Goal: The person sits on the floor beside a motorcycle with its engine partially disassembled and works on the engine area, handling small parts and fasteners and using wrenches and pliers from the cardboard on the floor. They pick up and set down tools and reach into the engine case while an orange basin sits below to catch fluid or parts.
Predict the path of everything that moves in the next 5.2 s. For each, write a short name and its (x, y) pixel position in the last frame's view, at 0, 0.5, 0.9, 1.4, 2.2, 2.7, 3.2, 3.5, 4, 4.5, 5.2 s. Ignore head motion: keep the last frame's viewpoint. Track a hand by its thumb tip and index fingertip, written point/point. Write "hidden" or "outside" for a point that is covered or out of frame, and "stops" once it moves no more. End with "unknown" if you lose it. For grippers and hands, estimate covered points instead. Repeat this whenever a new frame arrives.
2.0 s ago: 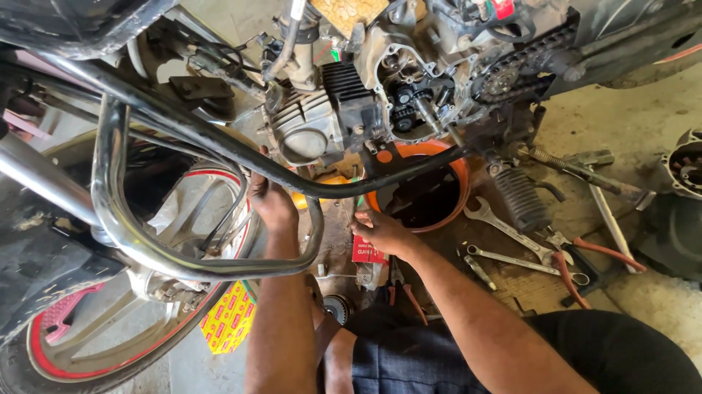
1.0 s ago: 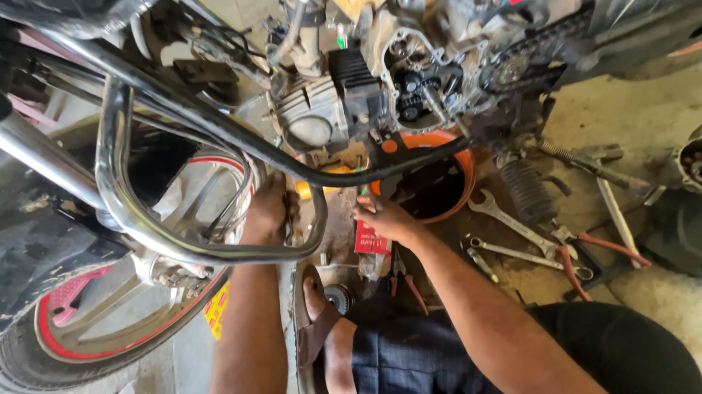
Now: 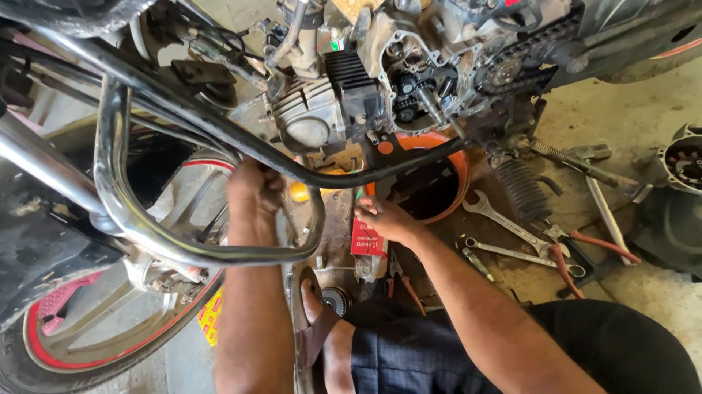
metal ring spanner: (287, 217) (285, 215) (282, 214) (278, 213) (272, 212) (282, 202) (291, 192) hidden hidden hidden (287, 215)
left hand: (257, 149)/(265, 147) (270, 153)/(267, 145) (263, 153)/(269, 152) (269, 157)/(269, 143) (262, 154)/(267, 150) (278, 157)/(274, 145) (275, 136)/(281, 124) (269, 144)/(270, 132) (276, 159)/(284, 157) (272, 151)/(276, 142) (271, 157)/(276, 152)
right hand: (354, 211)/(360, 202) (354, 211)/(361, 201) (356, 209)/(359, 203) (355, 209)/(361, 200) (355, 209)/(362, 199) (391, 333)/(401, 333) (391, 360)/(405, 354) (460, 358)/(464, 347) (393, 201)/(393, 173) (388, 193)/(396, 157) (384, 198)/(396, 157)

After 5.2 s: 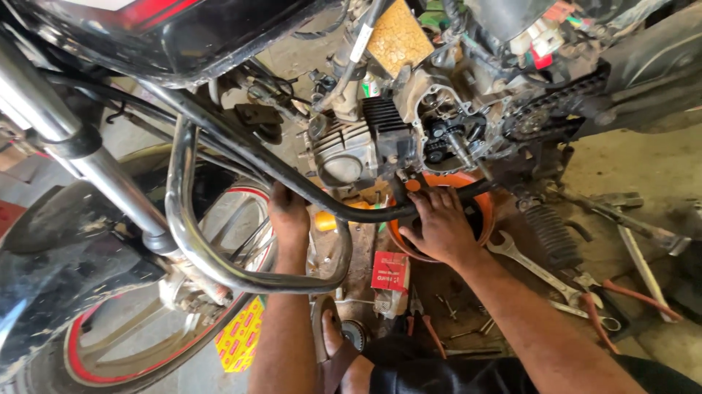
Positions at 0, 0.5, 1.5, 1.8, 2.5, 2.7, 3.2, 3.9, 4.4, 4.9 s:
left hand: (300, 186)/(304, 182) (307, 193)/(311, 184) (312, 183)/(311, 175) (302, 183)/(302, 181) (302, 183)/(303, 172) (306, 182)/(304, 174) (302, 172)/(311, 182) (304, 182)/(300, 176) (316, 181)/(314, 180) (298, 185)/(289, 184)
right hand: (403, 228)/(416, 190) (400, 230)/(411, 191) (393, 238)/(402, 195) stops

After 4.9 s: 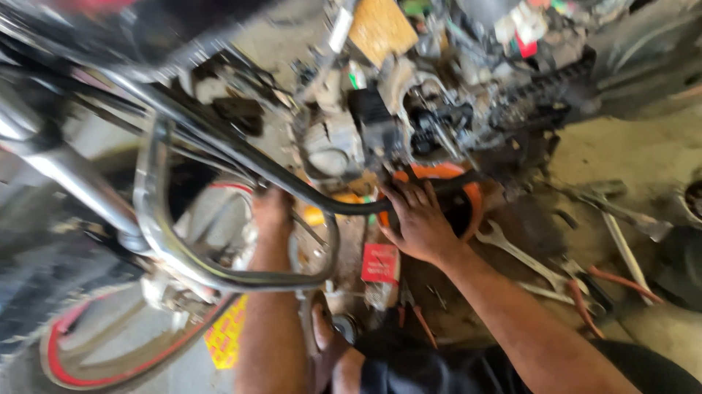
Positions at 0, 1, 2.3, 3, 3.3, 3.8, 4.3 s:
metal ring spanner: (306, 227) hidden hidden hidden hidden (285, 209) hidden
left hand: (284, 177)/(275, 175) (411, 270)/(410, 245) (283, 150)/(279, 144) (288, 190)/(280, 180) (292, 194)/(296, 201) (290, 225)/(299, 245) (276, 163)/(272, 146)
right hand: (384, 228)/(388, 185) (416, 242)/(410, 246) (420, 283)/(422, 284) stops

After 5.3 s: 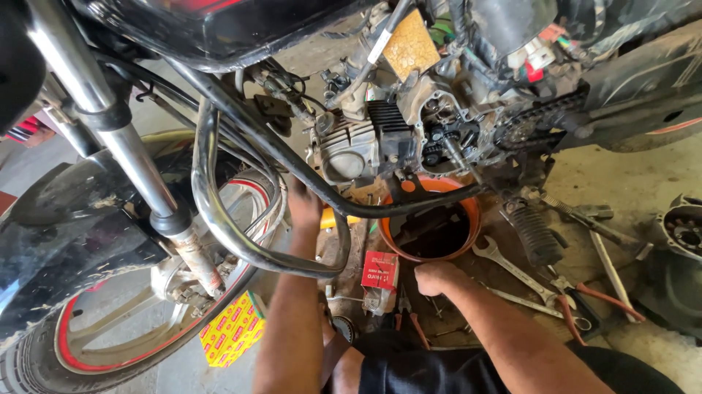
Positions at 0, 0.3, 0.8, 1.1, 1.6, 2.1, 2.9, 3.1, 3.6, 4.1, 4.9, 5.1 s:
left hand: (312, 176)/(303, 168) (308, 190)/(306, 189) (304, 174)/(310, 171) (299, 156)/(298, 145) (308, 160)/(305, 151) (301, 193)/(303, 200) (306, 157)/(304, 143) (303, 160)/(284, 147) (296, 195)/(314, 199) (298, 153)/(307, 151) (299, 159)/(298, 148) (306, 156)/(303, 144)

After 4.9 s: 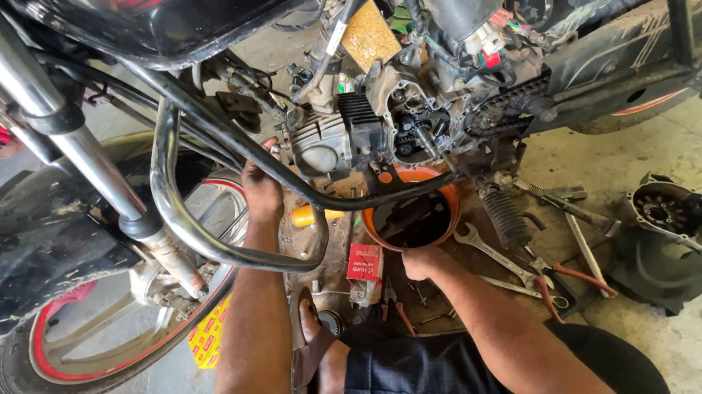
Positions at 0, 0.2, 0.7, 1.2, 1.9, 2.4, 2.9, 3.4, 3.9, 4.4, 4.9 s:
left hand: (276, 156)/(274, 145) (283, 152)/(279, 140) (280, 163)/(277, 153) (266, 163)/(265, 151) (282, 153)/(277, 142) (277, 148)/(276, 156) (282, 153)/(281, 146) (275, 136)/(276, 147) (280, 152)/(276, 142) (272, 137)/(270, 145) (281, 152)/(279, 147)

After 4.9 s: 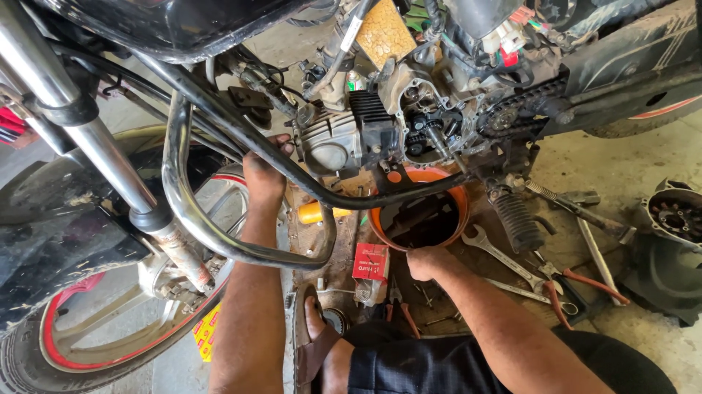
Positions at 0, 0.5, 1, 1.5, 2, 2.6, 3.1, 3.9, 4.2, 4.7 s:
metal ring spanner: (286, 194) (283, 202) (287, 195) (304, 219) hidden hidden hidden hidden hidden hidden
left hand: (289, 145)/(287, 140) (284, 131)/(281, 144) (293, 145)/(289, 139) (312, 211)/(314, 214) (370, 256)/(368, 246) (298, 145)/(294, 125) (294, 148)/(294, 133) (275, 159)/(267, 145) (345, 260)/(342, 242) (397, 269)/(396, 258)
right hand: (421, 267)/(422, 269) (421, 268)/(421, 265) (421, 268)/(422, 269) (401, 251)/(399, 253) (398, 256)/(400, 264) (401, 262)/(403, 269) (434, 276)/(438, 282) (427, 271)/(433, 277) (405, 253)/(404, 260) (417, 262)/(416, 271)

